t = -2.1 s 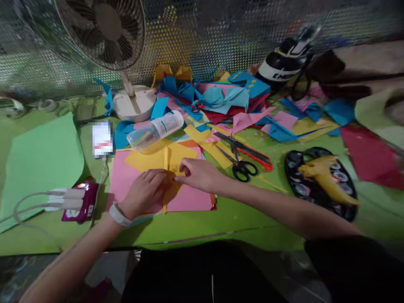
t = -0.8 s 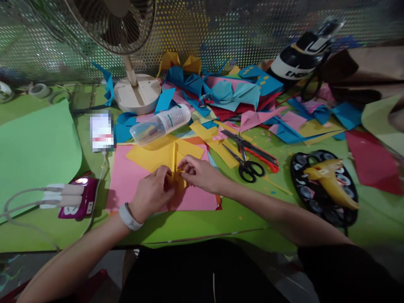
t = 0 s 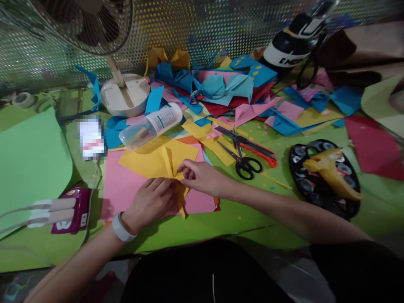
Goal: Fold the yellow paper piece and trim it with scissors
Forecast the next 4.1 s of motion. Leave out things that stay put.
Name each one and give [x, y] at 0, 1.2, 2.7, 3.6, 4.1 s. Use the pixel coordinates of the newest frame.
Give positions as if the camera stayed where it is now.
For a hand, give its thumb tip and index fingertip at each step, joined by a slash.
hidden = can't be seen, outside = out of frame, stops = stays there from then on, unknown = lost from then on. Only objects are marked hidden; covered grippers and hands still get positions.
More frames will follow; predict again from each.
left hand: [174, 195]/[174, 190] [173, 197]/[175, 189] [174, 195]/[176, 184] [185, 201]/[179, 185] [184, 200]/[175, 189]
right hand: [184, 180]/[179, 173] [188, 180]/[184, 181] [188, 182]/[187, 185] [190, 184]/[187, 180] [186, 182]/[187, 180]

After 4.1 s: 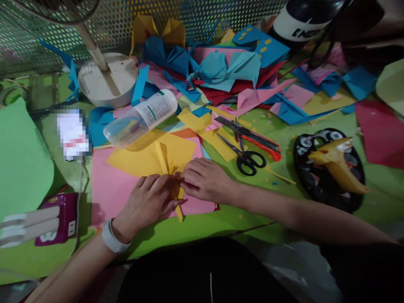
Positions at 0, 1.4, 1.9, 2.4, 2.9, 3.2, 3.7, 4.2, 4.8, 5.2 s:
folded yellow paper piece: [170, 173] [170, 173] [170, 173] [173, 178] [173, 178] [173, 178] [168, 176] [161, 174] [163, 178] [163, 174]
left hand: [181, 202]/[171, 189] [180, 199]/[176, 182] [181, 201]/[173, 184] [176, 194]/[176, 176] [181, 180]/[164, 193] [177, 180]/[165, 194] [161, 181]/[156, 192] [156, 171]/[154, 157] [166, 183]/[165, 168] [158, 183]/[160, 165]
right hand: [183, 182]/[184, 179] [186, 193]/[185, 187] [178, 182]/[189, 185] [182, 184]/[188, 187] [184, 182]/[187, 187] [184, 182]/[187, 187] [171, 162]/[182, 165] [166, 163]/[175, 164] [166, 170]/[170, 167] [169, 165]/[174, 166]

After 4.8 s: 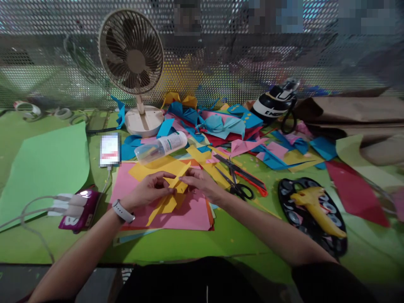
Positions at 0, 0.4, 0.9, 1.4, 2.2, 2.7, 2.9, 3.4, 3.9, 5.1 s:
folded yellow paper piece: [174, 187] [174, 184] [167, 180] [168, 175] [174, 179] [180, 182] stops
left hand: [176, 189]/[176, 181] [171, 188]/[173, 178] [142, 159]/[144, 154] [156, 172]/[155, 165] [175, 185]/[175, 195] [176, 204]/[185, 193] [182, 215]/[186, 195] [176, 215]/[186, 205] [174, 211]/[183, 201] [174, 210]/[180, 205]
right hand: [178, 180]/[179, 181] [180, 177]/[183, 180] [188, 169]/[188, 173] [185, 176]/[185, 181] [190, 209]/[180, 209] [192, 207]/[184, 209] [192, 207]/[184, 208] [189, 204]/[185, 206] [182, 193]/[188, 198] [184, 197]/[188, 200]

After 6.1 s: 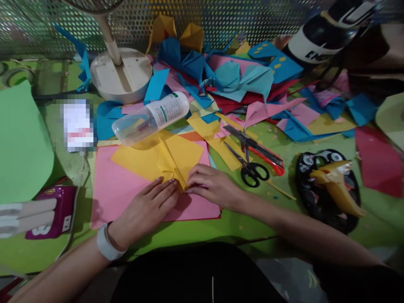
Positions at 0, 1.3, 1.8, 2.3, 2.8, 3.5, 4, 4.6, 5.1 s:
left hand: [169, 203]/[180, 192] [169, 201]/[179, 188] [170, 201]/[178, 189] [169, 202]/[176, 192] [167, 201]/[175, 193] [173, 189]/[176, 189] [174, 189]/[178, 189] [172, 194]/[179, 191] [168, 199]/[180, 191]

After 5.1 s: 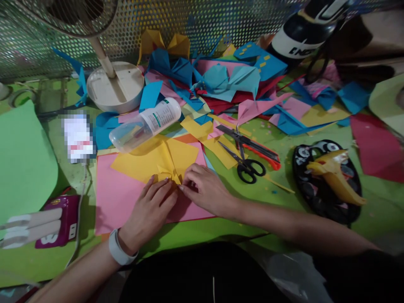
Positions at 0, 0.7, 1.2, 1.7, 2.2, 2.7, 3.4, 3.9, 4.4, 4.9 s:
left hand: [168, 202]/[179, 193] [168, 201]/[179, 192] [168, 202]/[178, 194] [170, 202]/[179, 193] [170, 203]/[178, 194] [170, 203]/[178, 192] [184, 212]/[180, 198] [188, 217]/[184, 197] [189, 218]/[182, 203] [190, 222]/[185, 199]
right hand: [181, 186]/[185, 187] [182, 185]/[184, 186] [179, 183]/[184, 184] [177, 178]/[184, 180] [177, 177]/[184, 179] [177, 178]/[184, 180] [175, 179]/[183, 179] [175, 180]/[183, 179] [174, 176]/[181, 168] [168, 166]/[179, 164]

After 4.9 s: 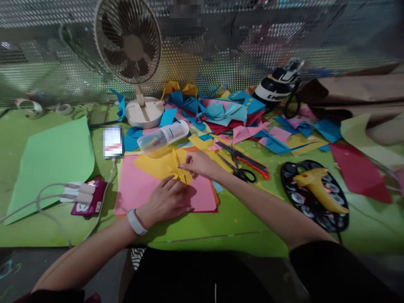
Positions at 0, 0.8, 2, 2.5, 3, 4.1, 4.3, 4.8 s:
left hand: [193, 211]/[190, 192] [170, 205]/[167, 189] [167, 187]/[171, 180] [170, 197]/[173, 184] [172, 198]/[173, 188] stops
right hand: [178, 166]/[187, 166] [183, 166]/[181, 161] [181, 187]/[174, 188] [180, 189]/[175, 189] [175, 184]/[176, 185] [172, 177]/[175, 181] [173, 178]/[177, 181] [176, 183]/[176, 184]

